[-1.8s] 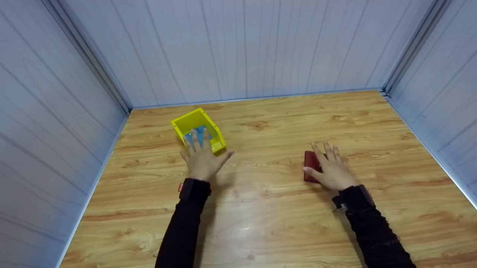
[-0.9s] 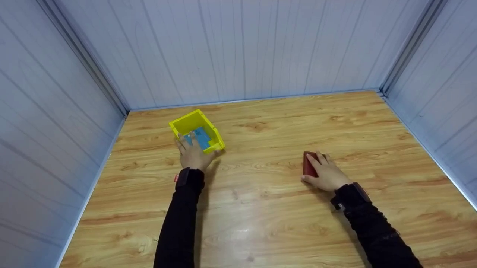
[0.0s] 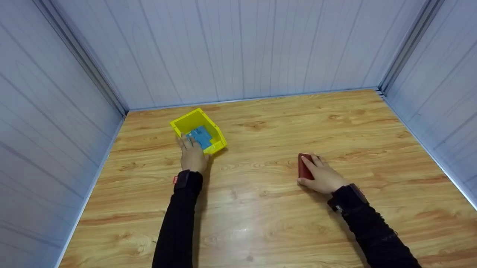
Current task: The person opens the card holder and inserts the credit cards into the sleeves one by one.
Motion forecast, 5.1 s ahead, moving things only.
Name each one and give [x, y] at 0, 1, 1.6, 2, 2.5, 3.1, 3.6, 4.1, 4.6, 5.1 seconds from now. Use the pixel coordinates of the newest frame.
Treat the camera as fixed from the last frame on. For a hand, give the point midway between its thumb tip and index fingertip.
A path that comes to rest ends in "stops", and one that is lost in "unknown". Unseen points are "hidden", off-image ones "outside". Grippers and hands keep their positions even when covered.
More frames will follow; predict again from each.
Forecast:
yellow plastic bin: [198, 132] [219, 132] [241, 132] [254, 133] [269, 135] [287, 137] [297, 139] [302, 140] stops
red leather card holder: [307, 169] [296, 178] [289, 183] [285, 186] [279, 189] [277, 193] [275, 198] [271, 201] [269, 202] [271, 197]
left hand: [199, 144] [217, 144] [234, 144] [245, 145] [258, 145] [275, 146] [284, 147] [290, 148] [293, 150] [281, 149]
right hand: [298, 166] [287, 175] [281, 182] [277, 186] [272, 190] [269, 194] [267, 196] [264, 197] [263, 196] [264, 188]

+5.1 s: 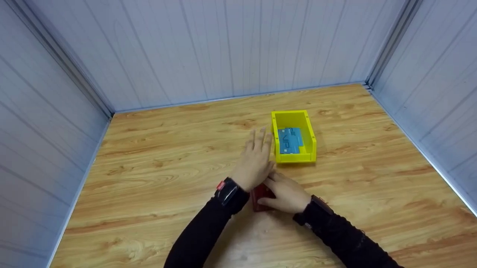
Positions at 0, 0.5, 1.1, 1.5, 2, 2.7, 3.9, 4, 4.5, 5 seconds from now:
red leather card holder: [263, 195] [267, 193] [264, 192] [263, 192] [264, 193] [264, 193] [263, 190] [263, 189] [258, 193] [253, 195]
left hand: [271, 147] [259, 184] [260, 197] [261, 196] [261, 198] [260, 200] [275, 197] [273, 196] [245, 193] [235, 200]
right hand: [256, 186] [264, 183] [265, 190] [263, 188] [265, 188] [278, 182] [289, 186] stops

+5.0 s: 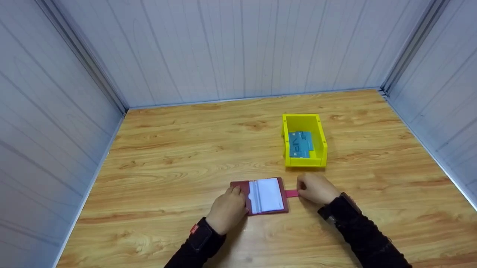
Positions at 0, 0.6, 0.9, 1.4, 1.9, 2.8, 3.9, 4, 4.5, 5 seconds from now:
blue VIP card: [299, 145] [299, 145] [299, 145] [299, 145] [294, 142] [294, 139] [297, 141] [297, 140] [295, 125] [274, 160]
right hand: [298, 191] [293, 173] [294, 146] [295, 138] [294, 145] [294, 147] [306, 138] [306, 137] [300, 123] [279, 161]

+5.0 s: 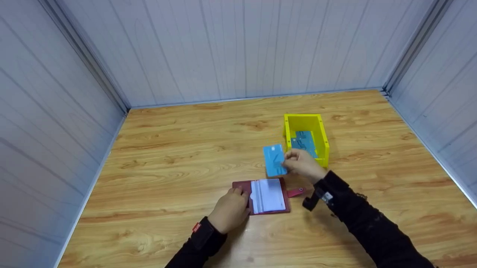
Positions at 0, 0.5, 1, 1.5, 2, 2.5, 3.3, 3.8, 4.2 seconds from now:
blue VIP card: [275, 160] [269, 184] [269, 185] [268, 185] [266, 185] [251, 185] [254, 192] stops
left hand: [246, 200] [246, 200] [247, 195] [257, 179] [254, 177] [242, 177] [243, 183] [246, 188] [245, 185]
right hand: [280, 161] [274, 185] [274, 185] [274, 186] [272, 188] [277, 189] [276, 194] stops

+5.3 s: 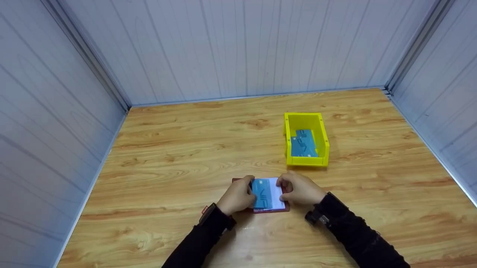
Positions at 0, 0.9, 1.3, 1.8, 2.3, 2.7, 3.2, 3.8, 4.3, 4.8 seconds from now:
blue VIP card: [261, 194] [271, 193] stops
left hand: [251, 184] [264, 184] [266, 188] [252, 190] [249, 195] stops
right hand: [277, 192] [275, 187] [275, 188] [275, 187] [278, 168] [292, 136] [296, 138] [298, 149] [296, 145] [302, 141]

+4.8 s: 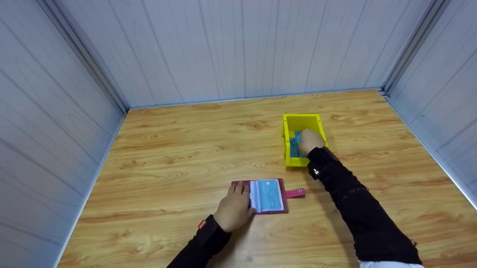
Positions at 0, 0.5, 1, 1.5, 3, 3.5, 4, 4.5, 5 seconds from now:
blue VIP card: [269, 195] [269, 195] [269, 195] [269, 195] [273, 194] [275, 194] [265, 191] [250, 194] [248, 196]
blue VIP card: [299, 138] [302, 140] [290, 153] [282, 180] [289, 185] [289, 185] [290, 183] [287, 185] [272, 187]
left hand: [248, 197] [249, 196] [248, 196] [249, 197] [271, 193] [274, 195] [263, 188] [237, 179] [236, 187]
right hand: [300, 142] [303, 130] [293, 146] [285, 174] [290, 179] [290, 178] [290, 178] [288, 179] [274, 181]

